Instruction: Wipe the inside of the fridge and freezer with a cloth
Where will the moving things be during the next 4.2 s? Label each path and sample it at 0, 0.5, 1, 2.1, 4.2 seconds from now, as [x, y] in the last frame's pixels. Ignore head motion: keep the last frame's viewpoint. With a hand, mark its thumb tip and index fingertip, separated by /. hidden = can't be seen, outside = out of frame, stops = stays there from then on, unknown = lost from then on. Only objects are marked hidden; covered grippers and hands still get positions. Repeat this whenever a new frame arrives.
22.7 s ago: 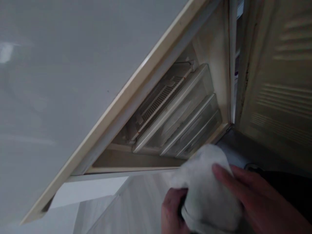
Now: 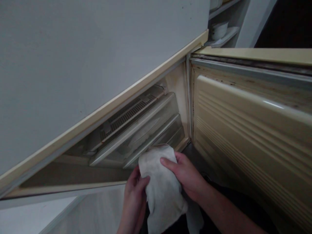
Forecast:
white cloth: [162, 187] [187, 158] [200, 153] hidden [109, 185]
white plastic freezer drawer: [134, 129] [134, 129] [134, 129] [136, 174] [146, 161]
left hand: [149, 174]/[145, 165] [143, 150]/[147, 147] [120, 143]/[128, 138] [154, 195]/[154, 190] [158, 195]/[183, 199]
right hand: [159, 157]/[157, 157] [185, 144]/[181, 141] [201, 139]/[197, 136] unknown

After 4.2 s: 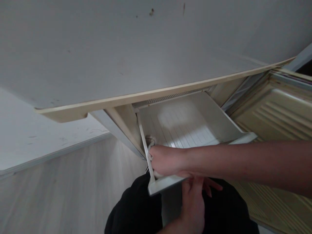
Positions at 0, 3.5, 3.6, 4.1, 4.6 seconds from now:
white cloth: [150, 143] [161, 146] [162, 149] [165, 142] [168, 135]
white plastic freezer drawer: [188, 136] [182, 144] [183, 145] [180, 147] [182, 147]
left hand: [197, 165]/[210, 177] [196, 168]/[208, 183] [196, 168]/[209, 184] [197, 168]/[211, 187] [197, 168]/[211, 184]
right hand: [156, 167]/[152, 168] [166, 155]/[166, 162] [171, 162]/[172, 164] [160, 107]/[156, 107] [176, 141]/[172, 149]

